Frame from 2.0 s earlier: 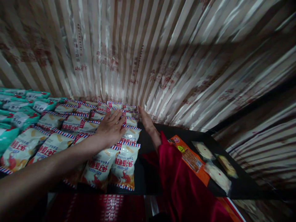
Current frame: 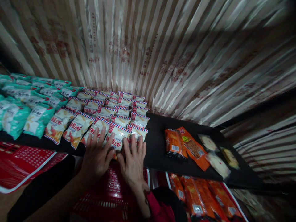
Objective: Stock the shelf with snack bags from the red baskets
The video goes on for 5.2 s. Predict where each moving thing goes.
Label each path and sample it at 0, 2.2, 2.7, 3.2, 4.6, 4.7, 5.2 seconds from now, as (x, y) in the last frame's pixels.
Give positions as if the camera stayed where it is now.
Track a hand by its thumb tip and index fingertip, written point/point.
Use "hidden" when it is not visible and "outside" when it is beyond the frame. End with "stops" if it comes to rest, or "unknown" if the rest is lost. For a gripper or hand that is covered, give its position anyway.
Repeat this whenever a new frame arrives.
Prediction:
left hand: (111, 150)/(113, 135) outside outside unknown
right hand: (121, 154)/(124, 139) (158, 217)/(159, 187) outside outside outside outside (264, 212)/(242, 195)

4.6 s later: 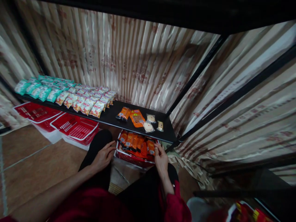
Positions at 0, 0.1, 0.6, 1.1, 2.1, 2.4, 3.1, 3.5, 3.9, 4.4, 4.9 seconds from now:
left hand: (111, 152)/(117, 150) (110, 149)/(116, 148) (113, 135)/(118, 134) (116, 118)/(119, 117) (123, 113)/(123, 113) (124, 111)/(124, 112) (125, 105)/(126, 108) (124, 105)/(125, 109) (121, 104)/(122, 109) stops
right hand: (157, 148)/(154, 145) (155, 146)/(152, 143) (144, 130)/(143, 129) (133, 123)/(132, 121) (128, 115)/(128, 115) (127, 114)/(129, 114) (127, 112)/(129, 112) (126, 109)/(129, 110) (124, 109)/(127, 109) (123, 109)/(126, 108) (124, 108)/(126, 107)

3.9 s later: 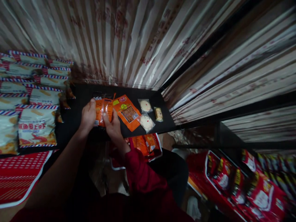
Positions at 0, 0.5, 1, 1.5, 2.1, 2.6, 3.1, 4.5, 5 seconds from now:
orange snack bag with black ends: (103, 111) (101, 110) (100, 110) (98, 110) (97, 107) (95, 100) (93, 95) (97, 91) (89, 85)
left hand: (92, 99)/(98, 106) (90, 99)/(96, 107) (90, 97)/(96, 106) (86, 99)/(94, 104) (85, 100)/(88, 103) (84, 99)/(91, 98) (93, 99)/(95, 96) (92, 93)/(90, 93) (86, 93)/(85, 91)
right hand: (104, 113)/(108, 107) (102, 113)/(106, 106) (103, 112)/(105, 104) (98, 116)/(104, 106) (100, 117)/(106, 107) (96, 113)/(102, 101) (94, 115)/(96, 100) (100, 97)/(103, 97) (92, 92)/(94, 92)

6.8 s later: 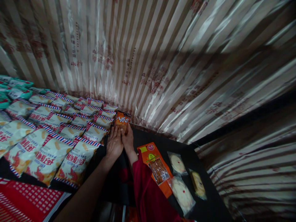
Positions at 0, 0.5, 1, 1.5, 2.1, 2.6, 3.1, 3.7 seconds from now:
left hand: (119, 138)/(120, 129) (117, 138)/(119, 130) (117, 137)/(118, 129) (117, 137)/(119, 129) (117, 136)/(118, 129) (118, 136)/(119, 129) (122, 143)/(127, 137) outside
right hand: (123, 129)/(127, 123) (122, 130)/(125, 124) (121, 132)/(124, 126) (121, 132)/(124, 126) (121, 133)/(123, 127) (122, 133)/(124, 127) (131, 142)/(130, 135) outside

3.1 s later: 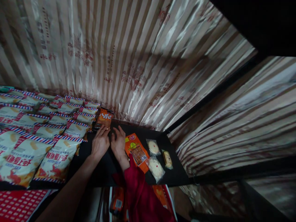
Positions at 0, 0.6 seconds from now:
left hand: (106, 135)/(111, 130) outside
right hand: (114, 134)/(113, 128) (163, 205)/(157, 196)

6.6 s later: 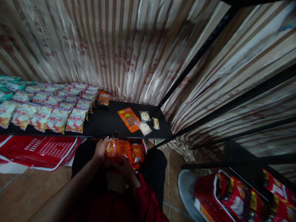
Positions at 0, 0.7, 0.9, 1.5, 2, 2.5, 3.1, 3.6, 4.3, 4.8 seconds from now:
left hand: (109, 136)/(108, 138) (111, 137)/(108, 136) (111, 137)/(108, 136) (114, 139)/(111, 138) (115, 139)/(115, 138) (115, 140)/(113, 136) (111, 135)/(109, 137) (110, 138)/(107, 140) (107, 138)/(105, 138) (105, 139)/(105, 140)
right hand: (113, 164)/(114, 156) (113, 167)/(114, 157) (112, 167)/(114, 157) (114, 161)/(111, 155) (115, 160)/(114, 154) (115, 160)/(113, 153) (114, 156)/(114, 150) (113, 155)/(114, 152) (113, 155)/(114, 147) (116, 151)/(114, 146)

